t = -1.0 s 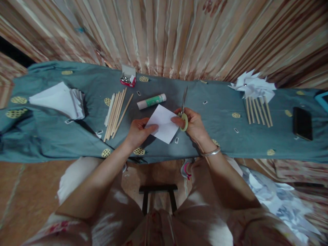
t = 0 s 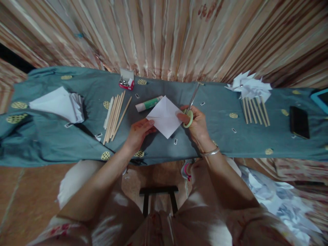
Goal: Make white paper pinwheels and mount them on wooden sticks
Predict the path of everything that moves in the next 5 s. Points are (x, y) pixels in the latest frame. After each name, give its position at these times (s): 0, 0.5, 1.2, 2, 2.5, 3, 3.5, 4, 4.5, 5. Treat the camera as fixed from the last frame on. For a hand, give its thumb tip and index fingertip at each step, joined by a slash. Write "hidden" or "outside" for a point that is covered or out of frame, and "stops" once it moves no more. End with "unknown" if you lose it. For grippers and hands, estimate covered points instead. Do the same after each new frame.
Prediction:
white paper square: (166, 117) (146, 108) (139, 104) (141, 106) (141, 107) (141, 107) (144, 109) stops
scissors with pale green handles: (189, 109) (173, 120) (159, 133) stops
left hand: (155, 120)/(156, 121) (141, 108)/(141, 111) (133, 107)/(136, 106) (137, 108)/(140, 111) (136, 108)/(139, 111) (136, 109)/(139, 112) (140, 110)/(141, 113) (141, 110)/(142, 113) stops
right hand: (175, 113)/(181, 111) (167, 122)/(166, 125) (153, 142)/(157, 144) (151, 142)/(156, 143) (152, 143)/(156, 143) (151, 145)/(156, 143) stops

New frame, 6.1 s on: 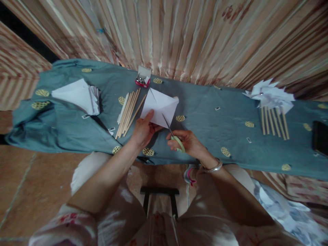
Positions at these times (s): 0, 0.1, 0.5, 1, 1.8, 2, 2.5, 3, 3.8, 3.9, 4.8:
white paper square: (159, 109) (158, 107) (153, 105) (168, 118) (173, 114) (171, 114) (155, 105) (156, 105) (157, 108) stops
scissors with pale green handles: (172, 132) (171, 132) (178, 132) (195, 117) (189, 120) (186, 121) (178, 129) (173, 134) stops
left hand: (155, 110)/(156, 112) (153, 108)/(154, 110) (149, 105)/(151, 105) (165, 116)/(162, 118) (174, 123)/(173, 121) (176, 125)/(172, 122) (162, 115)/(155, 115) (163, 115)/(157, 116) (165, 117)/(160, 119) stops
right hand: (164, 145)/(168, 142) (164, 145)/(169, 144) (174, 142)/(174, 141) (188, 120)/(185, 121) (176, 124)/(181, 123) (173, 126)/(178, 124) (171, 134)/(172, 137) (166, 144)/(168, 144) stops

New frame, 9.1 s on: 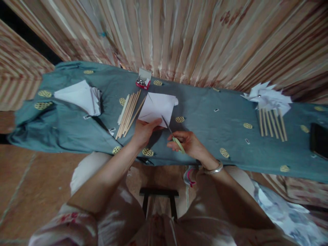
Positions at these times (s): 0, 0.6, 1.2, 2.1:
white paper square: (157, 109) (165, 119) (180, 135) (178, 135)
scissors with pale green handles: (172, 134) (196, 134) (202, 129) (200, 124)
green and white glue stick: (176, 102) (176, 102) (176, 102) (169, 103)
left hand: (165, 119)/(159, 118) (171, 131)/(165, 124) (179, 143)/(176, 136) (160, 108)/(160, 102)
right hand: (165, 146)/(169, 144) (194, 139)/(198, 132) (204, 134)/(209, 129) (196, 126)/(196, 123)

